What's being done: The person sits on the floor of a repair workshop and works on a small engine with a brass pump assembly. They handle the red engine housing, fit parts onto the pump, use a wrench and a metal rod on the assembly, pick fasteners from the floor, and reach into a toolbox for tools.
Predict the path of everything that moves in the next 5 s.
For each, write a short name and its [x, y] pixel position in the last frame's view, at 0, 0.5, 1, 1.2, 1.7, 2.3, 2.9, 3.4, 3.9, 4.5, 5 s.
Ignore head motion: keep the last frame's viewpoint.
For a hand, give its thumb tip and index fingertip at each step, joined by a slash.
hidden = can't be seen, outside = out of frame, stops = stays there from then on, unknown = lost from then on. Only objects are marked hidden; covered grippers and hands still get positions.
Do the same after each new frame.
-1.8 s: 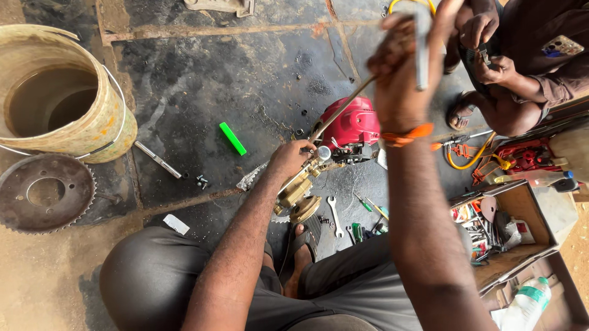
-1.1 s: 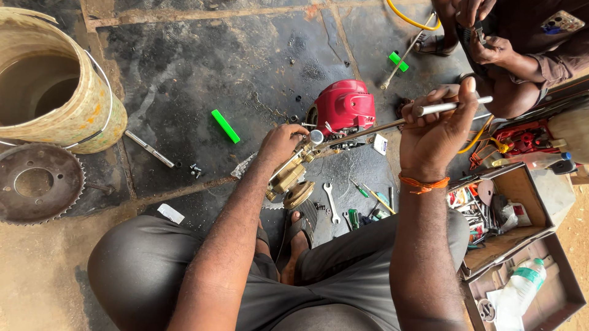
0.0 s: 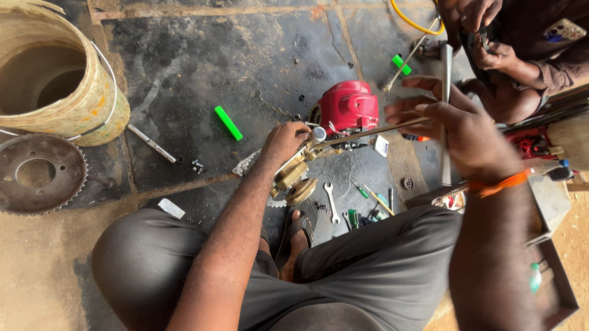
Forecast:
T-handle socket wrench: [391, 128] [382, 124] [396, 109] [389, 119] [390, 120] [384, 116] [400, 154] [386, 193] stops
left hand: [305, 136]/[307, 133] [303, 135]/[308, 132] [304, 137]/[306, 131] [305, 136]/[310, 131] [306, 137]/[306, 130] [307, 136]/[307, 130] [259, 106]/[262, 113] [233, 68]/[238, 58] [365, 19]/outside [229, 143]/[226, 139] [283, 186]/[324, 98]
right hand: [427, 102]/[411, 82] [456, 83]/[419, 64] [477, 78]/[441, 52] [461, 68]/[421, 69] [417, 88]/[463, 84] [442, 73]/[410, 67] [423, 119]/[395, 130] [332, 215]/[341, 206] [323, 179]/[326, 172] [312, 146]/[323, 146] [315, 148]/[323, 146]

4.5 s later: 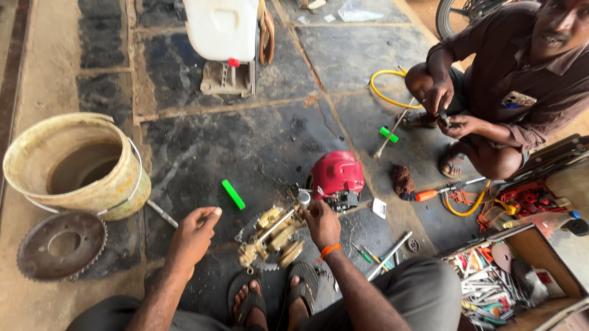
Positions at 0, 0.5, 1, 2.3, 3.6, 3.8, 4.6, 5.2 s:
brass manifold with steel tube and chrome cap: [278, 223] [279, 226] [279, 224] [281, 223] [236, 196] [237, 197] [234, 198] [240, 199]
small round metal valve: hidden hidden hidden hidden [250, 253] [250, 252] [249, 246] [299, 248]
left hand: [221, 211]/[221, 209] [218, 229]/[263, 169] [262, 235]/[251, 234] [268, 237]/[260, 240] [235, 215]/[230, 223] stops
right hand: [302, 212]/[312, 212] [304, 214]/[311, 212] [303, 214]/[310, 210] [314, 210]/[314, 207] [270, 249]/[276, 233] [239, 268]/[250, 245] [245, 257]/[251, 243] [308, 252]/[298, 244]

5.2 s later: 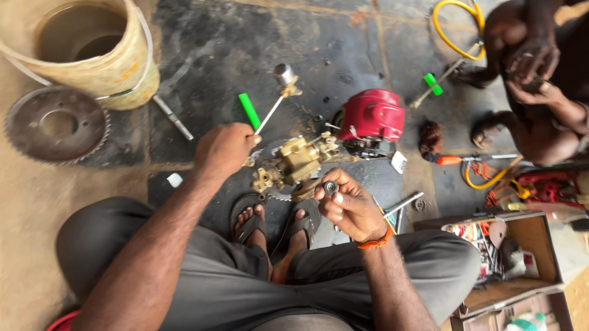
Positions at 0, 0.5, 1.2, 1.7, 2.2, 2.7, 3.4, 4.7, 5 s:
brass manifold with steel tube and chrome cap: [269, 116] [260, 127] [257, 128] [258, 129] [257, 131] [257, 131] [258, 130] [262, 125] [256, 124]
small round metal valve: [330, 188] [347, 185] [366, 173] [373, 177] [376, 186] [372, 186] [387, 179] [324, 184] [264, 178]
left hand: [260, 137]/[252, 142] [250, 147]/[240, 152] [249, 147]/[240, 153] [246, 148]/[238, 155] [246, 150]/[237, 158] [246, 150]/[236, 158] [250, 149]/[240, 152] [257, 144]/[243, 145] [249, 145]/[238, 149]
right hand: [340, 195]/[329, 183] [344, 196]/[350, 180] [357, 179]/[373, 172] [364, 186]/[383, 177] [367, 192]/[386, 184] [364, 193]/[383, 188] [399, 178]/[377, 181] [323, 188]/[326, 174] [269, 187]/[266, 174]

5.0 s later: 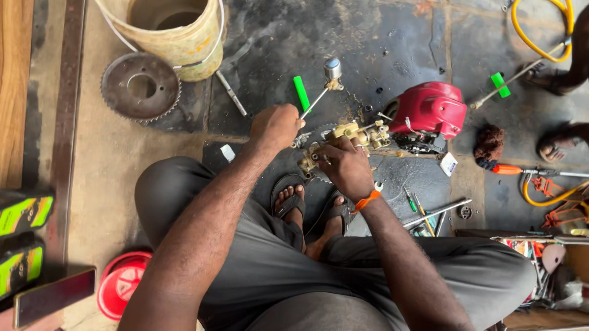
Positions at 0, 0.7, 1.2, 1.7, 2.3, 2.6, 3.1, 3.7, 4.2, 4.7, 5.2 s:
brass manifold with steel tube and chrome cap: [314, 103] [311, 103] [310, 102] [310, 103] [308, 101] [310, 105] [355, 124] [362, 139] [357, 139] stops
left hand: [304, 123]/[293, 125] [300, 124]/[291, 126] [300, 123]/[290, 125] [301, 124]/[290, 125] [299, 121]/[290, 122] [299, 124]/[290, 128] [334, 138]/[327, 139] [340, 152]/[330, 152] [337, 154]/[326, 152] [334, 133]/[324, 132] [330, 144]/[324, 149]
right hand: [319, 165]/[318, 152] [316, 159]/[315, 152] [314, 162]/[318, 151] [312, 161]/[315, 148] [311, 158]/[323, 159] [365, 157]/[375, 154] [401, 201]/[392, 199] [396, 122]/[394, 116] [390, 127]/[391, 120] [398, 176]/[396, 173] [390, 139]/[391, 135]

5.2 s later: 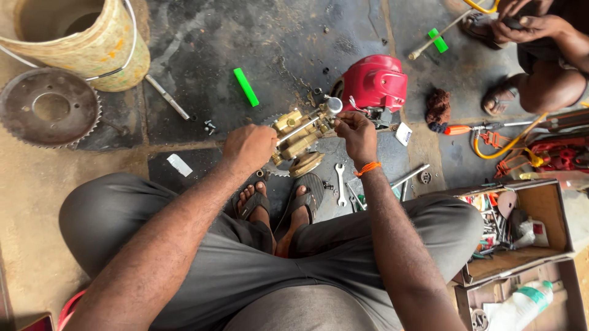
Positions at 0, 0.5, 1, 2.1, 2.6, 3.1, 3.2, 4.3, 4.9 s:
right hand: [336, 121]/[337, 116] [330, 120]/[337, 118] [326, 118]/[337, 117] stops

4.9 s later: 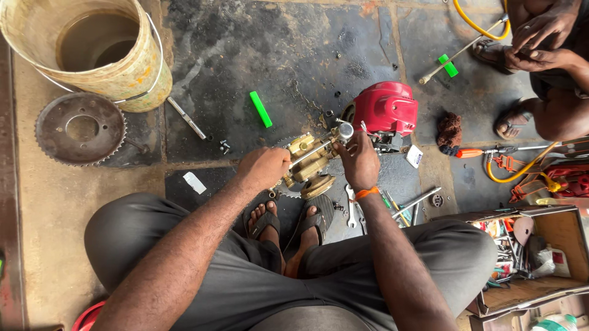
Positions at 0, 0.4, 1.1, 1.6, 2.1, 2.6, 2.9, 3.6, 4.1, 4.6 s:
small steel bolt: hidden hidden hidden hidden [296, 137] [301, 146] [304, 146] [336, 119] hidden hidden
left hand: [285, 161]/[282, 166] [285, 161]/[282, 166] [286, 161]/[282, 166] [288, 158]/[288, 157] [292, 135]/[301, 134] [302, 143]/[300, 146] [300, 146]/[303, 150] [285, 123]/[284, 129] stops
right hand: [335, 146]/[350, 143] [337, 144]/[349, 142] [337, 144]/[351, 146] [343, 164]/[358, 145] [358, 241]/[366, 233] [292, 156]/[299, 135] [302, 152]/[303, 142] [341, 116]/[338, 112] [343, 121]/[344, 122] [329, 118]/[344, 121]

